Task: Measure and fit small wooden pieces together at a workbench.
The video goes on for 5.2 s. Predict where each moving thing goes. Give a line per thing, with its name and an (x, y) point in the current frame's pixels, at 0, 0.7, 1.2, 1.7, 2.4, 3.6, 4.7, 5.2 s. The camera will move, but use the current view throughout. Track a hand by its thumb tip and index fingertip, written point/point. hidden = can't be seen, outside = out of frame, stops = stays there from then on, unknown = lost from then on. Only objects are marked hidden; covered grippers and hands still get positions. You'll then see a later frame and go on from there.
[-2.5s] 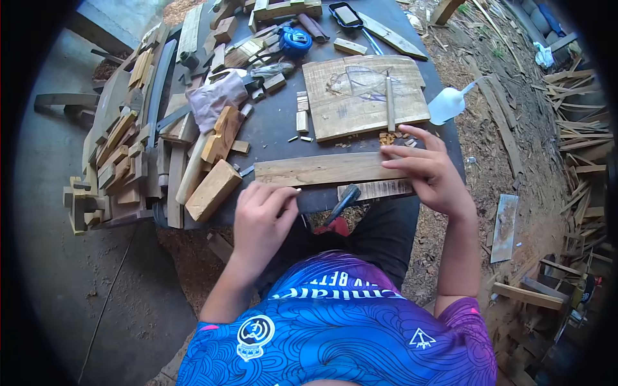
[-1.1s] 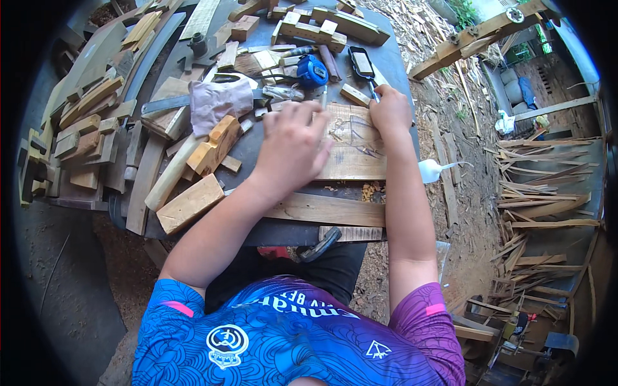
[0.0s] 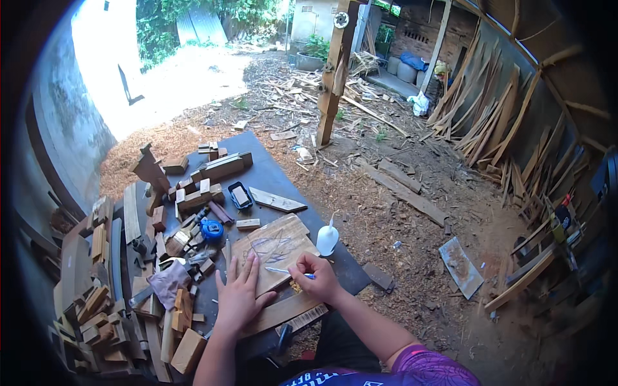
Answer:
blue and white pen: (290, 273) (288, 269) (301, 262) (251, 263) (277, 252) (271, 252) (276, 246) (279, 243)
left hand: (277, 295)/(253, 258) (253, 301)/(236, 265) (252, 297)/(239, 254) (255, 297)/(234, 254) stops
right hand: (290, 269)/(302, 271) (291, 263)/(298, 265) (295, 262)/(299, 258) (255, 253)/(251, 253) (256, 258)/(271, 257) (251, 258)/(267, 258) (260, 259)/(273, 258) (263, 259)/(277, 256)

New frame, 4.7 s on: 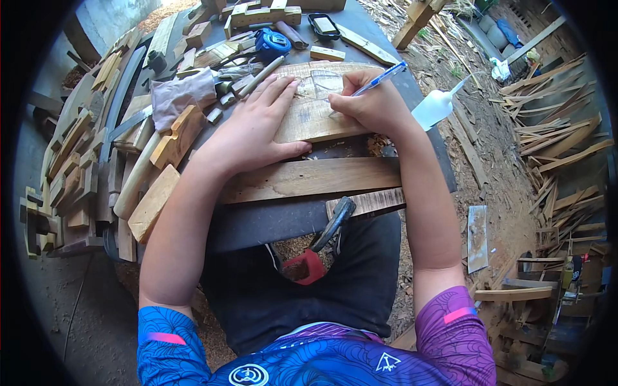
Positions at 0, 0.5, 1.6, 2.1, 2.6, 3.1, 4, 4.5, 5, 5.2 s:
blue and white pen: (371, 85) (377, 83) (383, 82) (362, 86) (367, 84) (375, 80) (382, 80) (381, 78) (368, 86) (367, 85)
right hand: (331, 102)/(348, 106) (334, 103)/(354, 107) (337, 92)/(357, 100) (322, 92)/(342, 103) (329, 97)/(346, 101) (337, 96)/(354, 100) (343, 94)/(360, 100) (336, 95)/(355, 101) (326, 95)/(344, 102) (326, 93)/(343, 102)

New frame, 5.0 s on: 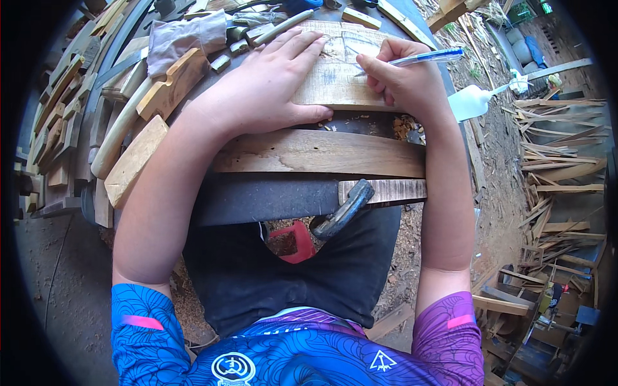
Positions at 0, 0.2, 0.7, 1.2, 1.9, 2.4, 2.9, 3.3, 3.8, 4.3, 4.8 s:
blue and white pen: (410, 60) (409, 59) (411, 60) (443, 57) (378, 77) (376, 75) (349, 67) stops
chunky reddish wooden block: outside outside outside outside outside outside outside outside outside (326, 115) (249, 145)
right hand: (356, 60)/(373, 73) (357, 58)/(373, 72) (359, 55)/(375, 72) (384, 31)/(389, 34) (396, 60)/(385, 52) (393, 47)/(388, 46) outside outside outside (367, 144)/(353, 90) (285, 160)/(260, 131)

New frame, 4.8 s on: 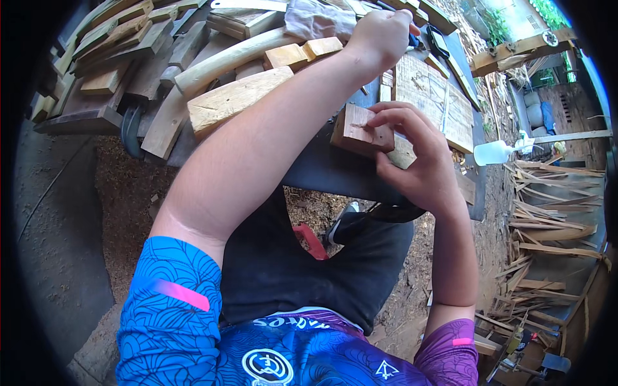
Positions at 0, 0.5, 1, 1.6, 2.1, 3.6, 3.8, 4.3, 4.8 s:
chunky reddish wooden block: (364, 131) (366, 129) (368, 128) (440, 60) (432, 51) stops
left hand: (406, 16)/(415, 38) (405, 15)/(415, 39) (415, 39)/(410, 47) (415, 82)/(408, 78) (420, 101)/(426, 76) (362, 65)/(359, 45) (354, 61)/(352, 42) (351, 44)/(349, 25) (372, 53)/(370, 35)
right hand: (384, 153)/(379, 124) (376, 155)/(378, 116) (385, 152)/(394, 109) (453, 88)/(469, 70) (350, 64)/(340, 45) outside outside outside outside

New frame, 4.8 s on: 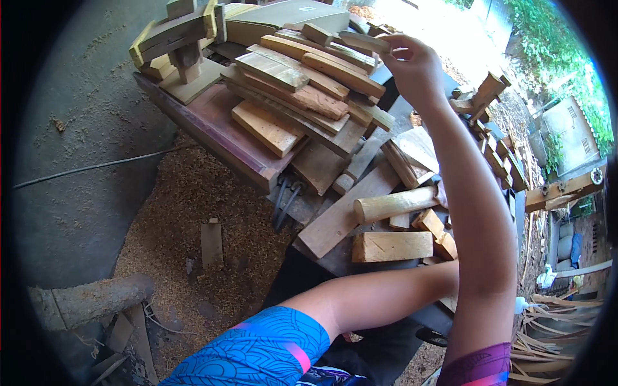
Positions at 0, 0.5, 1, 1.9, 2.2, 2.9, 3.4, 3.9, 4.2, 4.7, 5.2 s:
long thin wooden slat: (455, 300) (455, 300) (455, 300) (455, 300) (455, 300) (482, 321) (482, 326) (482, 325) (488, 328) (483, 328) (483, 327)
small flat wooden block: (365, 42) (511, 245) (457, 291) (451, 288) (456, 292) (476, 309) (475, 313) (473, 314) (476, 315) (469, 312) (470, 313)
left hand: (465, 213)/(468, 193) (472, 253)/(478, 242) (496, 246)/(488, 238) (503, 237)/(489, 231) (499, 241)/(487, 235) (464, 295)/(468, 283) (463, 301)/(466, 288) (461, 305)/(461, 294) (464, 304)/(467, 295) (455, 317)/(462, 300) (455, 314)/(463, 299)
right hand: (378, 55)/(383, 40) (530, 240)/(531, 226) (456, 295)/(462, 282) (443, 298)/(452, 285) (449, 304)/(457, 288) (466, 319)/(476, 305) (466, 323)/(475, 310) (468, 323)/(474, 313) (469, 322)/(475, 314) (463, 318)/(469, 310) (465, 318)/(470, 311)

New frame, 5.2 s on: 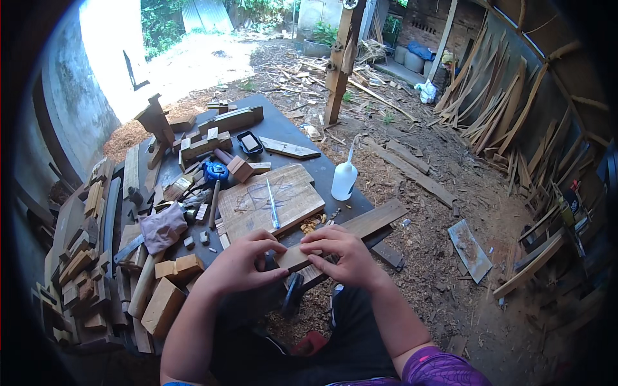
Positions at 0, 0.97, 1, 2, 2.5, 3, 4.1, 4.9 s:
long thin wooden slat: (352, 230) (338, 239) (338, 238) (346, 233) stops
small flat wooden block: (295, 257) (300, 254) (300, 253) (304, 246) (301, 248) (302, 246) (296, 252) (295, 254)
large pale rectangular wooden block: (163, 308) (163, 308) (163, 308) (163, 308) (163, 308) (185, 309) (185, 298) (185, 298)
thick round wooden rod: (143, 286) (143, 286) (143, 286) (143, 286) (143, 286) (168, 284) (171, 272) (171, 272)
flat greyish-brown plank: (141, 324) (141, 324) (141, 324) (141, 324) (139, 317) (134, 310) stops
left hand: (287, 274)/(284, 253) (273, 258)/(282, 242) (274, 258)/(283, 242) (267, 254)/(265, 243) (133, 314)/(126, 316) (186, 312)/(169, 306) (157, 302)/(151, 295) (208, 300)/(206, 290)
right hand: (311, 258)/(305, 249) (318, 254)/(311, 244) (318, 254)/(311, 244) (322, 245)/(316, 241) (319, 245)/(315, 240) (318, 245)/(315, 240) (315, 249)/(310, 243) (313, 253)/(309, 246)

